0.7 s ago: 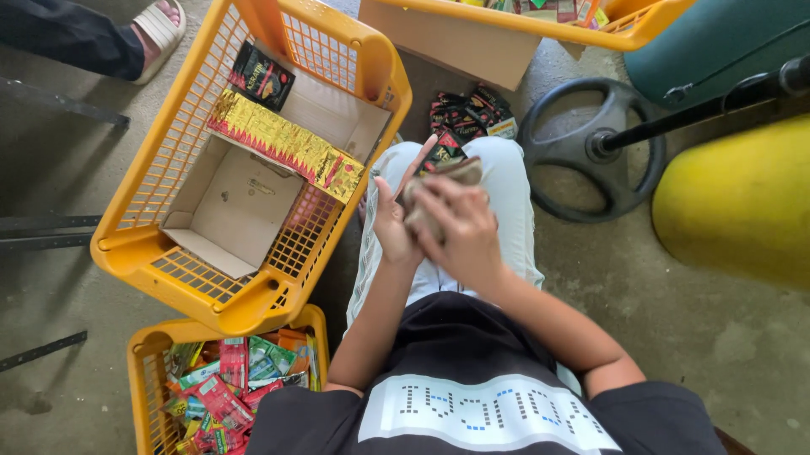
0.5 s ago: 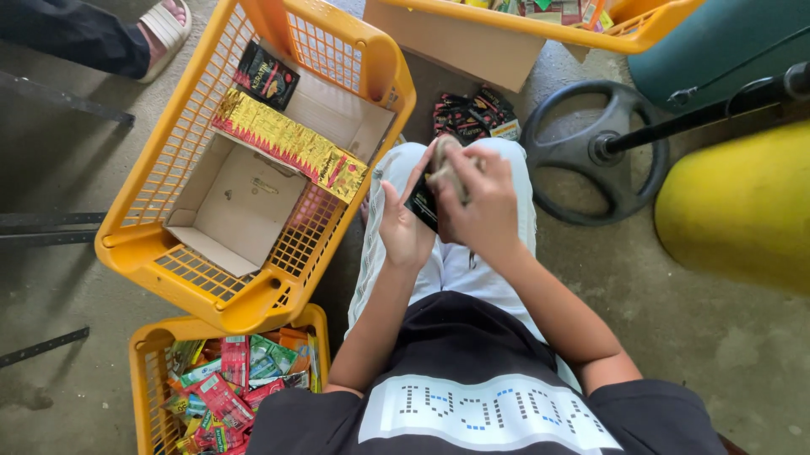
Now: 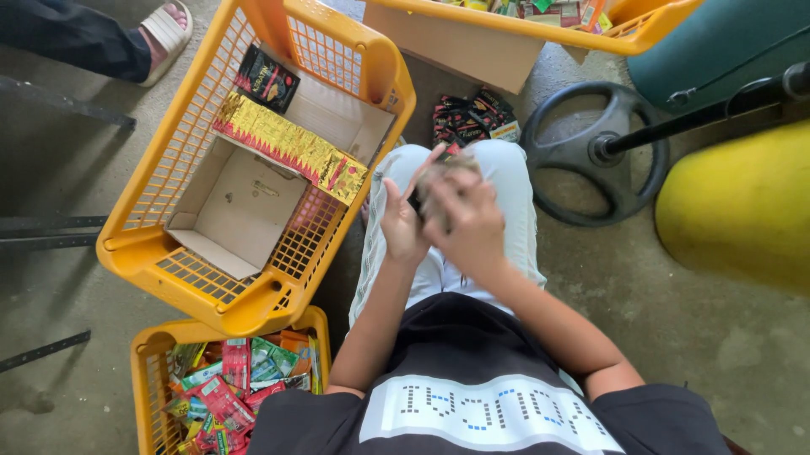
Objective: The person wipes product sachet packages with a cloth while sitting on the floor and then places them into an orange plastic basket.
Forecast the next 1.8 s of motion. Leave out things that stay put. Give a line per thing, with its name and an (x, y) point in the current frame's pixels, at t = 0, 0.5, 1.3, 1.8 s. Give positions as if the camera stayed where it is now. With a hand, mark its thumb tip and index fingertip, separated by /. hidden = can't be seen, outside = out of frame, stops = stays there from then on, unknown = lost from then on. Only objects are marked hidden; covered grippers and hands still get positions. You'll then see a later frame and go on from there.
black Keratin Plus sachet: (434, 181) (439, 179) (426, 196) (410, 185)
beige wiping cloth: (447, 187) (450, 192) (458, 175) (475, 218)
left hand: (381, 175)/(436, 146) (373, 171)/(440, 144) (368, 179)/(419, 147) (375, 171)/(405, 149)
right hand: (430, 215)/(426, 180) (427, 229)/(412, 194) (454, 195)/(454, 158) (468, 200)/(471, 161)

